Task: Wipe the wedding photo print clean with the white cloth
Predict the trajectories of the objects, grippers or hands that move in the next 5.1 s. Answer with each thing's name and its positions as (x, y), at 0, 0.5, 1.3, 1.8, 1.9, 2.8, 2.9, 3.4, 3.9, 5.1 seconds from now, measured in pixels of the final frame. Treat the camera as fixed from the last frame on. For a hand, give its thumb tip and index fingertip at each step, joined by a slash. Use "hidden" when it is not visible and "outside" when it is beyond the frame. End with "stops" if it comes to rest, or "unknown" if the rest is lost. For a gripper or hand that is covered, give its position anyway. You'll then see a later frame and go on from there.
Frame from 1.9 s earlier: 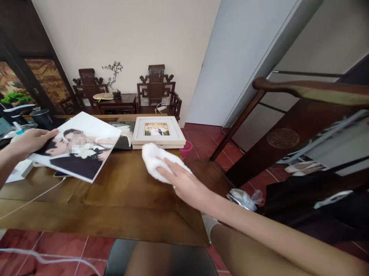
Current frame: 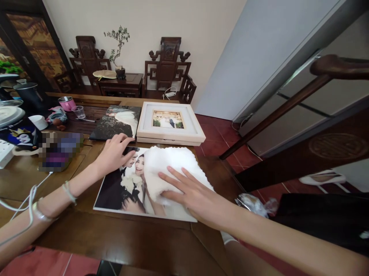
wedding photo print: (146, 181) (149, 179) (149, 181) (152, 181) (152, 181) (151, 180) (151, 180) (153, 183) (155, 178) (155, 177)
white cloth: (174, 178) (176, 171) (180, 204) (187, 166) (191, 185) (176, 226) (172, 214) (175, 172) (170, 165) (164, 200)
left hand: (136, 154)/(135, 142) (135, 169)/(139, 155) (134, 172)/(136, 155) (134, 172)/(136, 155) (134, 172)/(135, 155) (134, 172)/(133, 156) (134, 173)/(133, 156) (131, 173)/(136, 156) (132, 173)/(137, 156) (131, 170)/(135, 153)
right hand: (193, 196)/(159, 194) (190, 192)/(158, 186) (191, 229)/(159, 223) (204, 194)/(171, 181) (201, 220)/(166, 204) (190, 266)/(157, 259) (192, 249)/(155, 243) (184, 197)/(155, 190) (180, 183)/(153, 177) (166, 239)/(141, 219)

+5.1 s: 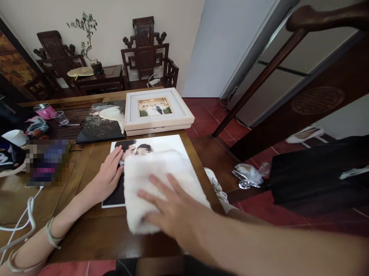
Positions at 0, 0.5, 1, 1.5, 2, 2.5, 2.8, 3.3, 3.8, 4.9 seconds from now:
white cloth: (163, 189) (151, 148) (163, 213) (145, 158) (164, 167) (130, 143) (174, 141) (170, 170) (187, 205) (175, 180)
left hand: (123, 167)/(125, 150) (123, 168)/(126, 150) (123, 169)/(125, 150) (118, 161)/(118, 141) (125, 167)/(129, 152) (126, 168)/(132, 158) (126, 167)/(131, 153) stops
right hand: (170, 226)/(142, 214) (164, 161)/(140, 163) (164, 255)/(144, 246) (149, 182)/(129, 177) (183, 188)/(148, 184) (139, 155)/(115, 152) (191, 156)/(163, 153) (193, 189)/(162, 195) (198, 235)/(172, 234) (204, 201)/(167, 204)

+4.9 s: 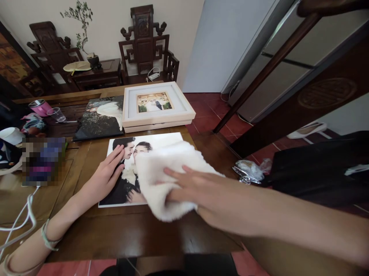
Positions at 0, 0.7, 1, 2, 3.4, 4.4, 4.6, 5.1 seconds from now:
white cloth: (175, 179) (193, 211) (175, 155) (164, 163) (151, 156) (139, 201) (159, 171) (119, 140)
left hand: (124, 166)/(127, 149) (124, 166)/(127, 149) (124, 166)/(128, 149) (122, 167)/(127, 149) (120, 166)/(127, 150) (101, 149)/(109, 139) (121, 162)/(123, 149) (122, 165)/(129, 157)
right hand: (205, 200)/(166, 204) (213, 241)/(180, 248) (199, 169)/(166, 170) (181, 192)/(150, 190) (153, 182)/(136, 176) (144, 228)/(124, 229) (168, 198)/(144, 196) (118, 150)/(109, 151)

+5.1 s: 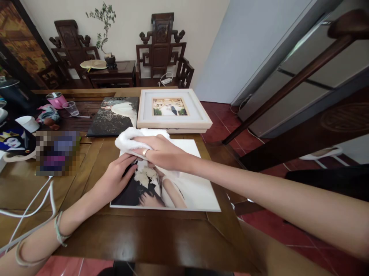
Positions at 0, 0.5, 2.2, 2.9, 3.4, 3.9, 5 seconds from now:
wedding photo print: (161, 172) (160, 174) (145, 168) (151, 169) (153, 171) (152, 170) (154, 172)
white cloth: (140, 140) (187, 156) hidden (182, 155) (180, 158) (183, 200) (191, 171)
left hand: (138, 165)/(144, 158) (134, 165)/(140, 159) (126, 163)/(133, 149) stops
right hand: (138, 149)/(128, 150) (196, 177)/(179, 177) unknown

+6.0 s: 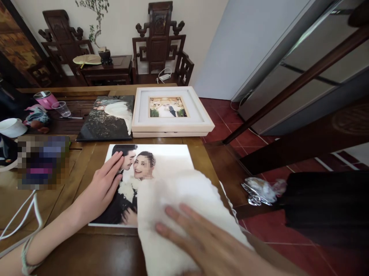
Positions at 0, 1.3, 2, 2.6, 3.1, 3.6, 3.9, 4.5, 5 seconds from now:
white cloth: (187, 222) (187, 220) (168, 213) (157, 156) (164, 200) (139, 193) (172, 221) (126, 149) (190, 168)
left hand: (121, 176)/(126, 157) (121, 177)/(126, 158) (120, 177)/(125, 157) (120, 178)/(126, 158) (120, 178)/(126, 158) (106, 168)/(113, 148) (121, 176)/(122, 156) (121, 178)/(127, 167) (125, 179)/(127, 162)
right hand: (184, 264)/(167, 250) (186, 261)/(175, 253) (154, 254)/(145, 239) (147, 177)/(140, 174) (157, 241)/(147, 234) (134, 237)/(123, 228) (170, 264)/(167, 265) (115, 151)/(113, 162) (188, 190)/(181, 193)

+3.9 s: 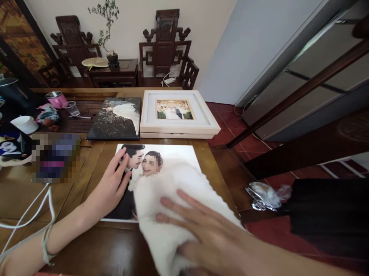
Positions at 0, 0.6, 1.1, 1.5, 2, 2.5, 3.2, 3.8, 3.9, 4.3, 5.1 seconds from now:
white cloth: (182, 216) (139, 146) (199, 166) (188, 196) (195, 216) (195, 159) (192, 155) (179, 177) (180, 157) (183, 219) (180, 223)
left hand: (131, 172)/(132, 154) (132, 175)/(136, 165) (136, 176)/(136, 160) (136, 176)/(137, 159) (136, 175)/(136, 158) stops
right hand: (181, 255)/(177, 257) (129, 148)/(126, 159) (197, 187)/(190, 190) (197, 232)/(188, 232) (207, 257)/(209, 267) (194, 176)/(186, 176) (189, 174)/(181, 173) (180, 207)/(169, 206) (176, 179)/(166, 178) (175, 254)/(178, 259) (162, 256)/(161, 252)

